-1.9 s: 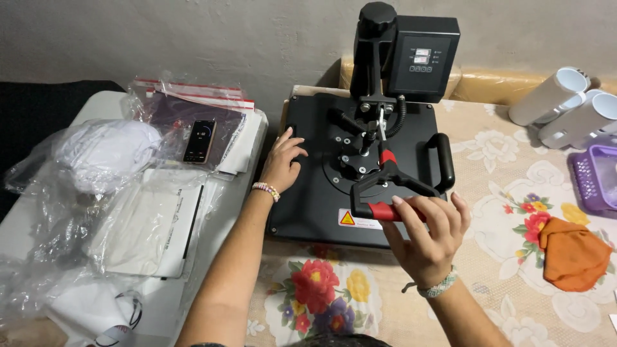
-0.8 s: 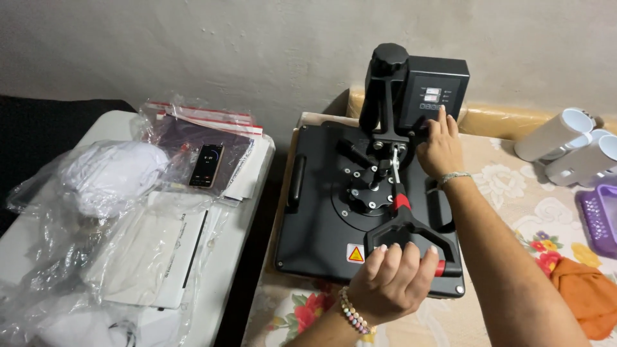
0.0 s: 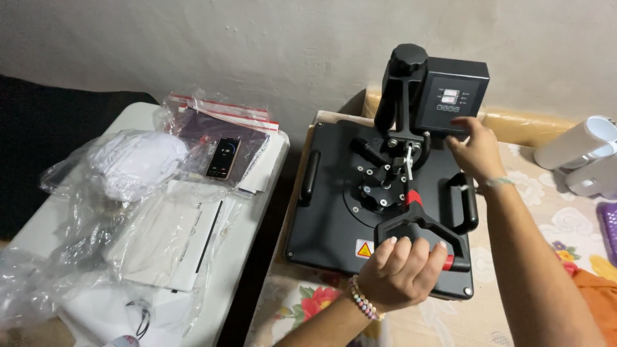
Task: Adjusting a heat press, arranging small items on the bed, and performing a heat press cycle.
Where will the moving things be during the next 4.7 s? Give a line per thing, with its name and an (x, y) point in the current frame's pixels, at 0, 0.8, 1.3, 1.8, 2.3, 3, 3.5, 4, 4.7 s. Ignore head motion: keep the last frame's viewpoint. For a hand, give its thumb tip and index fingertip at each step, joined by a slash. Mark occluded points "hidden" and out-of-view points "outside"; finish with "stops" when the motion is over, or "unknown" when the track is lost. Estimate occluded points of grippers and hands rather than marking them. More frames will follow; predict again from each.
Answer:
black and red heat press lever: (416, 222) (426, 245) (418, 233) (418, 227) (412, 226) (425, 226) (421, 222) (415, 219) (414, 217)
left hand: (438, 261)/(441, 248) (434, 263)/(435, 251) (412, 257)/(428, 245) (417, 259)/(434, 241) (412, 257)/(438, 246) (462, 260)/(440, 257) (494, 259)/(435, 262) (487, 265)/(433, 252) (485, 262)/(432, 253)
right hand: (448, 142)/(450, 124) (438, 317)/(454, 280) (499, 336)/(526, 309) (478, 338)/(500, 326) (501, 299)/(500, 315) (444, 192)/(462, 188) (452, 193)/(464, 187) (454, 193)/(480, 183) (454, 193)/(469, 183)

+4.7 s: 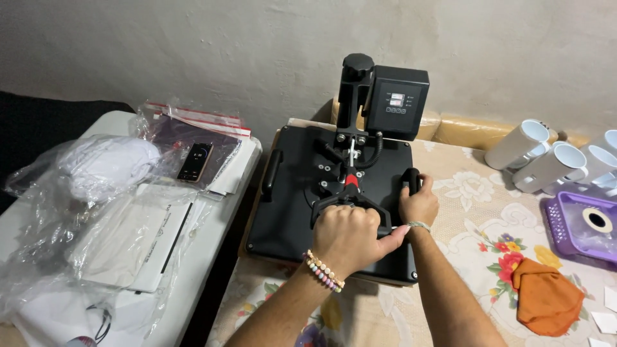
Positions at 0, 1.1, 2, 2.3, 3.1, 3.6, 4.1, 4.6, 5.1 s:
left hand: (407, 233)/(367, 230) (397, 237)/(368, 232) (372, 231)/(366, 232) stops

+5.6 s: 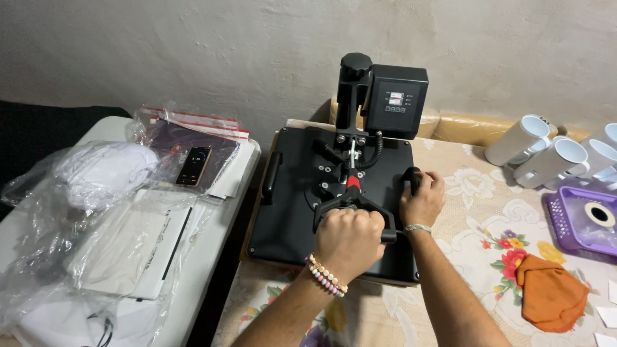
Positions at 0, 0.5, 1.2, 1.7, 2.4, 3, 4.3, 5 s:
right hand: (409, 189)/(418, 175) (409, 191)/(418, 174) (409, 190)/(419, 173) (408, 191)/(413, 178) (409, 190)/(413, 180) (408, 190)/(408, 186) stops

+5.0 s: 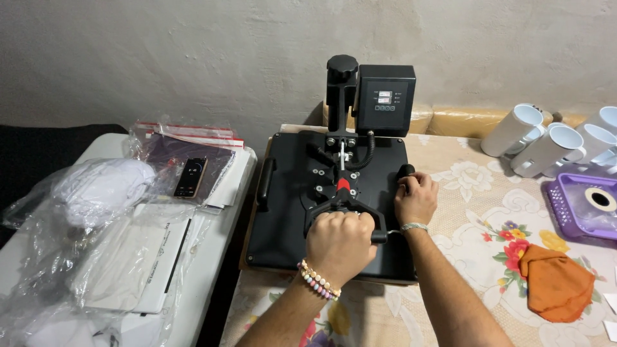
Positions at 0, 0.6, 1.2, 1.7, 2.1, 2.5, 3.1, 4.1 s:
left hand: (369, 234)/(360, 234) (364, 246)/(356, 243) (370, 241)/(360, 241) (365, 240)/(361, 242) (370, 238)/(359, 241) (372, 237)/(359, 240) (367, 243)/(356, 239) (359, 243)/(357, 241)
right hand: (402, 189)/(401, 186) (405, 188)/(404, 174) (402, 193)/(394, 186) stops

